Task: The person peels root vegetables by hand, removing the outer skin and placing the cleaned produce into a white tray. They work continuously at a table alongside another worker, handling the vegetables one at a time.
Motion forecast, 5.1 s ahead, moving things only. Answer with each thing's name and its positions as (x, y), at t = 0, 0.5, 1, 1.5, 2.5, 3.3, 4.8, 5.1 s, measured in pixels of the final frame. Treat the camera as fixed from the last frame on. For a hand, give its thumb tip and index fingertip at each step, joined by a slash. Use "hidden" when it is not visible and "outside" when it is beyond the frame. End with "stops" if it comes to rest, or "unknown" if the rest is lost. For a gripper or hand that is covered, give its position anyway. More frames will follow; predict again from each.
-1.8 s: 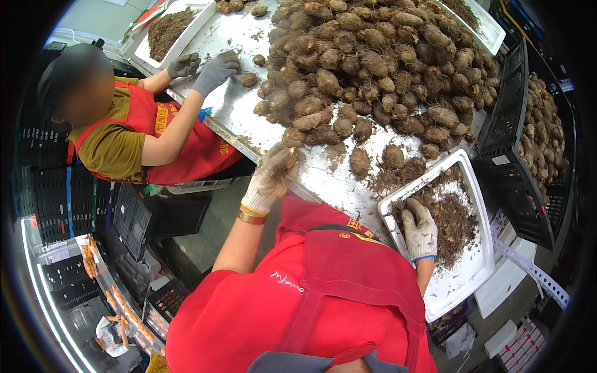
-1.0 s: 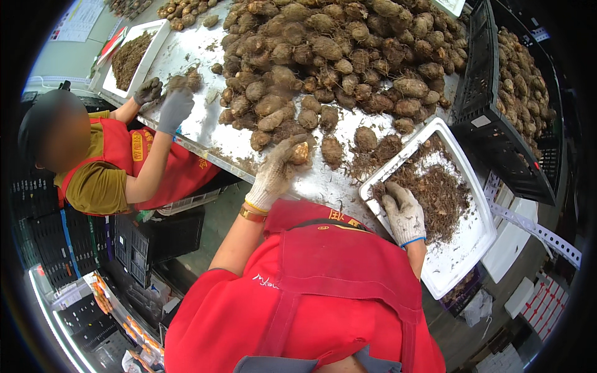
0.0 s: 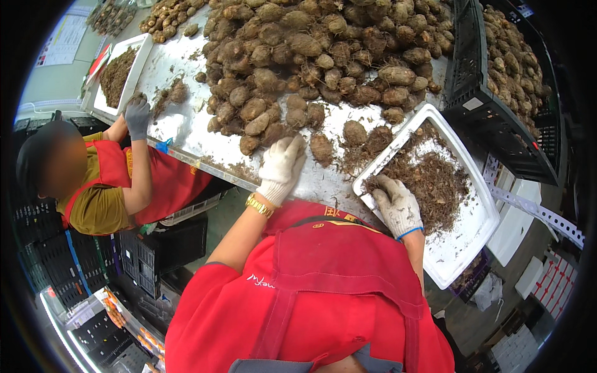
small brown taro root: (293, 151) (295, 151) (328, 162) (342, 164) (327, 157) (322, 155) (244, 171) (273, 170)
left hand: (303, 157)/(300, 139) (295, 152)/(293, 142) (316, 156)/(328, 147) (342, 165)/(341, 146) (311, 153)/(327, 138) (308, 142)/(332, 138) (228, 159)/(254, 157) (255, 157)/(276, 160)
right hand: (379, 192)/(380, 180) (382, 188)/(383, 177) (351, 172)/(354, 150) (369, 157)/(369, 144) (359, 165)/(356, 153) (354, 168)/(351, 154) (341, 175)/(336, 165) (300, 172)/(297, 153)

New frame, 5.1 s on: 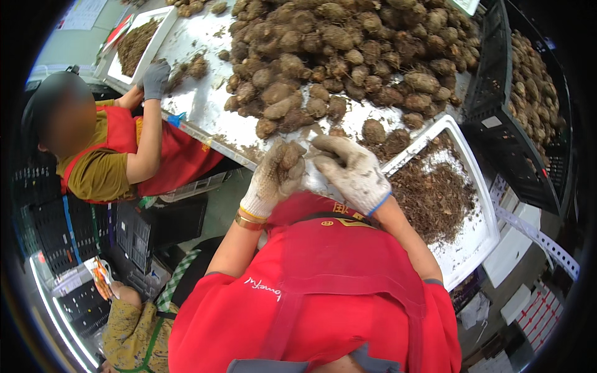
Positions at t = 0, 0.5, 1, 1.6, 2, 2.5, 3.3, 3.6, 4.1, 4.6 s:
small brown taro root: (289, 157) (326, 162) (359, 164) hidden hidden hidden hidden hidden hidden hidden
round hairy taro root: (338, 133) (338, 133) (338, 133) (338, 133) (345, 144) (373, 156) hidden hidden (409, 170) (412, 163)
left hand: (272, 140)/(294, 147) (322, 145)/(323, 168) (343, 144)/(356, 154) (333, 145)/(331, 136) (352, 152)/(342, 123) (366, 166)/(368, 139) (391, 143)/(396, 128) (415, 145)/(418, 128) (400, 158)/(414, 143) (412, 129)/(421, 149)
right hand: (318, 162)/(317, 143) (345, 163)/(338, 150) (352, 173)/(359, 152) (447, 153)/(448, 141) (388, 180)/(394, 160) (377, 171)/(388, 148) (399, 148)/(414, 124) (404, 155)/(411, 133) (411, 165)/(420, 148) (445, 182)/(444, 166)

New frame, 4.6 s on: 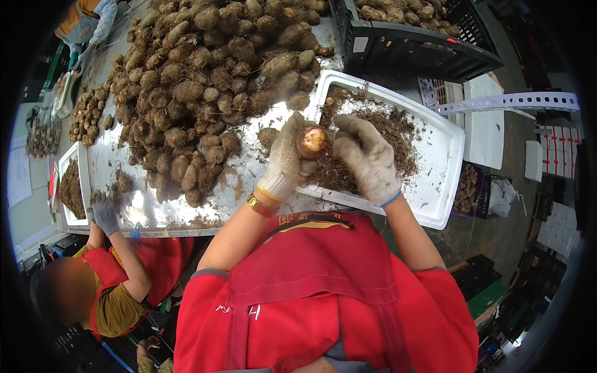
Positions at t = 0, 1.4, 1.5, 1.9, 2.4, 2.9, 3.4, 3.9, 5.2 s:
round hairy taro root: (312, 141) (311, 163) (316, 169) (327, 175) (327, 179) (317, 142) (324, 137) (322, 157) (310, 161)
left hand: (288, 115)/(311, 123) (302, 146)/(303, 132) (308, 141)/(311, 130) (314, 137)/(326, 129) (322, 152)/(328, 134) (291, 127)/(309, 121) (307, 130)/(318, 122) (311, 146)/(317, 139) (320, 183)/(298, 133)
right hand: (336, 141)/(338, 121) (313, 167)/(310, 150) (317, 161)/(318, 147) (358, 149)/(364, 145) (328, 168)/(329, 162) (369, 143)/(372, 135) (320, 156)/(332, 118) (336, 138)/(327, 132) (358, 127)/(364, 129)

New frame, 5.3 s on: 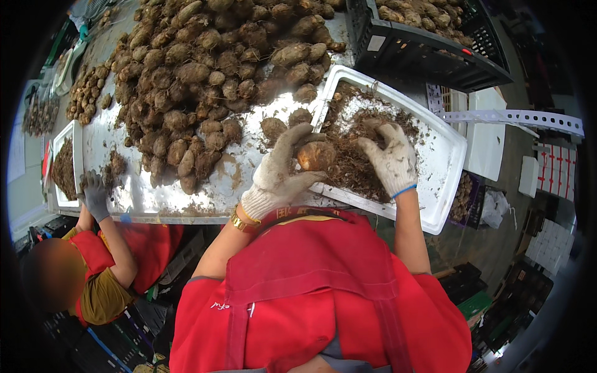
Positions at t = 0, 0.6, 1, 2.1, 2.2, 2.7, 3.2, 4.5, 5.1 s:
round hairy taro root: (315, 156) (306, 153) (299, 156) (222, 127) (218, 127) (169, 224) hidden hidden hidden
left hand: (321, 177)/(304, 127) (312, 174)/(297, 125) (301, 164)/(294, 132) (194, 129)/(222, 116) (196, 130)/(220, 114) (158, 223)/(165, 226) (179, 217)/(188, 212) (170, 152)/(166, 142) (219, 170)/(221, 149)
right hand: (360, 136)/(373, 127) (343, 139)/(344, 120) (344, 132)/(346, 131) (337, 146)/(331, 146) (357, 139)/(357, 130) (396, 125)/(401, 113) (387, 119)/(388, 104) (382, 147)/(381, 132) (280, 163)/(270, 138)

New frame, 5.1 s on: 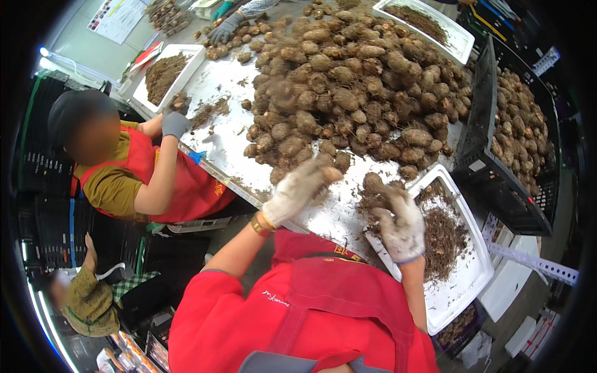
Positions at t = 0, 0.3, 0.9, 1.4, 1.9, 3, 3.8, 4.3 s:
elongated taro root: (327, 175) (369, 203) (389, 211) (406, 217) (407, 215) (412, 225) stops
left hand: (326, 186)/(335, 171) (354, 211)/(367, 194) (386, 207)/(383, 196) (403, 205)/(402, 192) (398, 215)/(400, 204) (409, 217)/(413, 212) (411, 220)/(403, 223) (402, 216)/(400, 218)
right hand: (375, 212)/(380, 190) (377, 204)/(375, 190) (392, 205)/(392, 195) (416, 210)/(415, 213) (423, 214)/(417, 209) (408, 231)/(417, 222) (415, 225)/(426, 218) (409, 232)/(429, 212)

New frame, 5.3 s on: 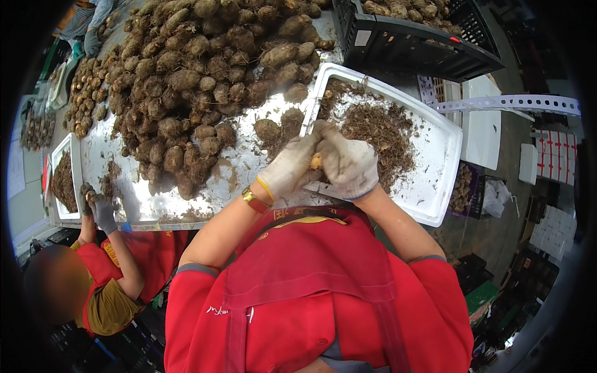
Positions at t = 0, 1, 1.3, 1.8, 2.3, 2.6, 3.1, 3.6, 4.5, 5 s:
elongated taro root: (317, 161) (349, 164) (338, 151) (333, 149) (331, 159) (303, 142) hidden hidden hidden hidden
brown pale-tipped taro root: hidden hidden hidden hidden hidden hidden hidden hidden (313, 158) (328, 149)
left hand: (324, 145)/(328, 142) (337, 163)/(342, 145) (314, 159)/(329, 141) (326, 157)/(328, 133) (322, 172)/(324, 145) (306, 150)/(300, 138) (153, 99)/(155, 93) (219, 124)/(208, 122) (307, 146)/(303, 125) (308, 145)/(309, 133)
right hand: (320, 148)/(320, 126) (369, 154)/(363, 126) (350, 146)/(349, 134) (366, 135)/(365, 120) (360, 132)/(343, 139) (340, 144)/(331, 147) (335, 153)/(332, 151) (323, 154)/(321, 147) (319, 140)/(311, 122) (342, 124)/(317, 118)

